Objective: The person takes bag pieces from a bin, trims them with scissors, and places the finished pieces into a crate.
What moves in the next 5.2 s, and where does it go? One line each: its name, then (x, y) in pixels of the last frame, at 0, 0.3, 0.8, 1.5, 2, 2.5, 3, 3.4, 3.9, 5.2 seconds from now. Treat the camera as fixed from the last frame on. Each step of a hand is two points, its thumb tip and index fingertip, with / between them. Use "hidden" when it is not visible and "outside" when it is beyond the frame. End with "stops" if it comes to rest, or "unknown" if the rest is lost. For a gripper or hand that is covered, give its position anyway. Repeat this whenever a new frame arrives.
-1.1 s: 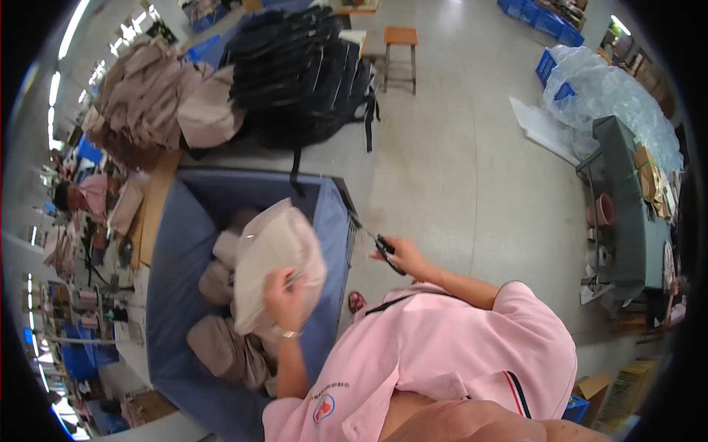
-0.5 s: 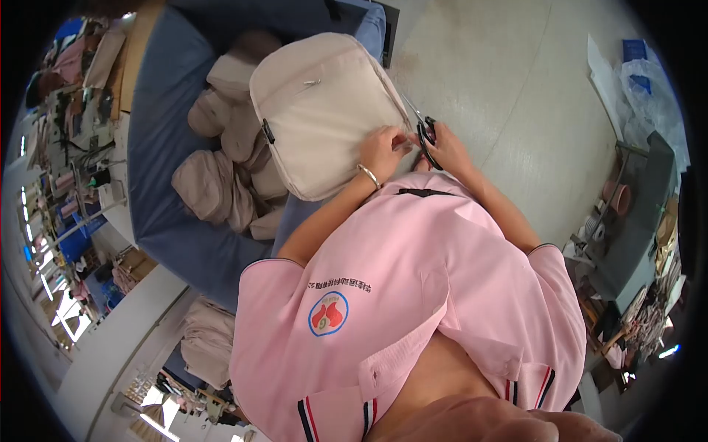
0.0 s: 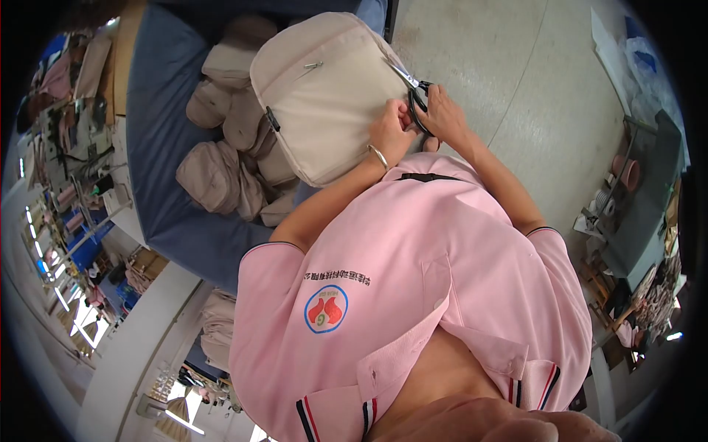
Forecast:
black-handled scissors: (413, 88) (409, 82) (415, 88) (415, 86) (411, 71) (409, 76) (420, 65) (364, 36) (370, 106) (323, 295)
beige backpack: (326, 97) (326, 97) (328, 99) (332, 100) (328, 96) (326, 96) (322, 106) (300, 151) (343, 184) (376, 344)
left hand: (421, 127)/(405, 112) (419, 127)/(403, 109) (421, 124)/(404, 105) (294, 136)/(291, 137) (300, 149)/(301, 145) (299, 155)/(301, 151) (298, 163)/(294, 162) (280, 186)/(275, 181) (320, 205)/(316, 198) (402, 362)/(399, 361)
right hand: (413, 103)/(431, 95) (410, 98)/(428, 90) (409, 94)/(424, 92) (401, 93)/(425, 92) (398, 71)/(411, 86) (394, 67)/(407, 87) (403, 49)/(411, 71) (379, 54)/(357, 20) (396, 106)/(362, 72) (319, 303)/(323, 292)

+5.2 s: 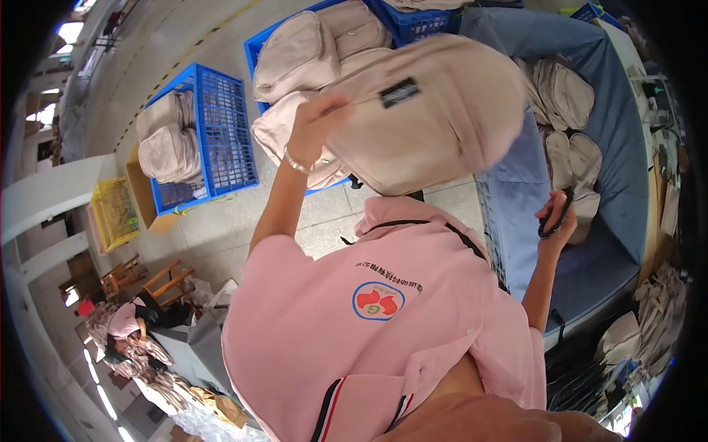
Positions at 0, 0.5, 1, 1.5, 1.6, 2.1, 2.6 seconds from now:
black-handled scissors: (560, 208) (534, 205) (543, 276) (565, 284) (563, 286) stops
beige backpack: (420, 113) (372, 98) (384, 105) (553, 140) (553, 140) hidden hidden
beige backpack: (584, 160) (584, 160) (584, 160) (584, 160) (584, 160) (584, 160) (594, 193)
left hand: (349, 112)/(352, 106) (390, 129)/(370, 97) (424, 123)/(417, 104) (631, 321)/(629, 326) (638, 307)/(638, 312) (555, 187)/(549, 188) (569, 174)/(564, 174)
right hand: (560, 195)/(551, 194) (528, 198)/(521, 206) (541, 274)/(533, 275) (561, 283)/(562, 291) (560, 284)/(560, 291) stops

